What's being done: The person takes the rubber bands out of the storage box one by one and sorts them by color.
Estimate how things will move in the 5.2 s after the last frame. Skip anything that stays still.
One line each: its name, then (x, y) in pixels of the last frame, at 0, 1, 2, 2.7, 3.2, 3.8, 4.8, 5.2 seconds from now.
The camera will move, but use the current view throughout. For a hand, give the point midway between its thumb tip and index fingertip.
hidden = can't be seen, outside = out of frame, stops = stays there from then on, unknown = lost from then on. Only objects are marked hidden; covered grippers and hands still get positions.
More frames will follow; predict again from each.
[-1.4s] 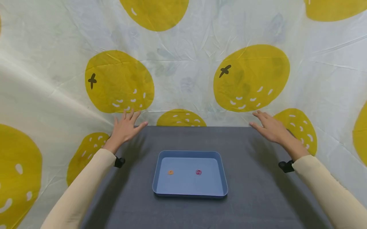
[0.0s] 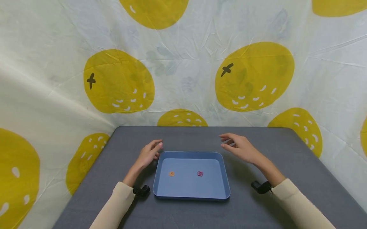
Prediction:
yellow rubber band: hidden hidden hidden hidden hidden (171, 172) (183, 162) (196, 157)
left hand: (165, 142) (172, 151) stops
right hand: (224, 142) (197, 150) (175, 166) (174, 172) (175, 172) (174, 171) (186, 162) (199, 156)

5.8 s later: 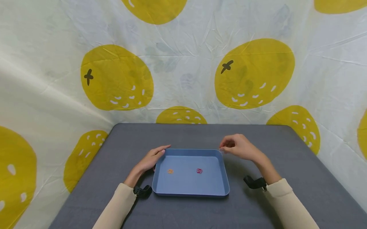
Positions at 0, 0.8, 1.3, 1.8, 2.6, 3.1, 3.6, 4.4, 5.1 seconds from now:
yellow rubber band: (220, 151) (236, 154) (237, 158) stops
right hand: (224, 151) (242, 153) (243, 157) (243, 160) (243, 160) (243, 160) (243, 156) (229, 151) (205, 150)

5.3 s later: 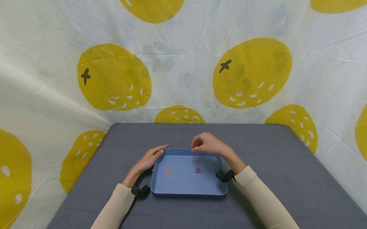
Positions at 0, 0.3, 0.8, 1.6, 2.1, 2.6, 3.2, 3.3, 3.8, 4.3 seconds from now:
yellow rubber band: hidden hidden hidden hidden hidden (169, 170) (170, 169) (170, 168) (176, 163) (183, 159)
right hand: (196, 151) (186, 155) (178, 162) (172, 172) (173, 172) (174, 170) (175, 168) (175, 167) (181, 162) (187, 158)

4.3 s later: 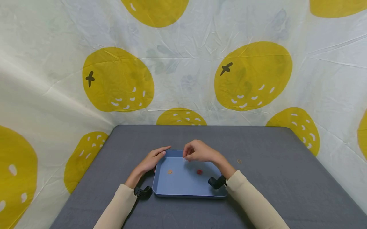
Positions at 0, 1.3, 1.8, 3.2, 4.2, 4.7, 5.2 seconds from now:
yellow rubber band: (185, 160) (212, 159) (225, 156) (244, 159) stops
right hand: (189, 159) (217, 158) (230, 156) (251, 159) (251, 161) stops

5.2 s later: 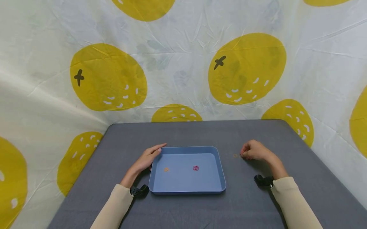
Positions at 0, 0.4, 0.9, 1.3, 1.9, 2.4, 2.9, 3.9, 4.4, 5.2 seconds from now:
right hand: (246, 157) (245, 156) (245, 156) (245, 155) (243, 152) (238, 150) (228, 147) (188, 151) (172, 160) (168, 169)

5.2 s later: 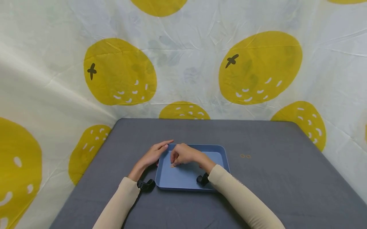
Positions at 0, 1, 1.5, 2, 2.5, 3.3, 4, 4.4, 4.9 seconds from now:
yellow rubber band: hidden (175, 165) (179, 164) (185, 159) (196, 155) (219, 152) (238, 151) (247, 153) (254, 157)
right hand: (175, 165) (179, 164) (182, 162) (189, 157) (201, 153) (224, 151) (244, 152) (253, 153) (260, 156)

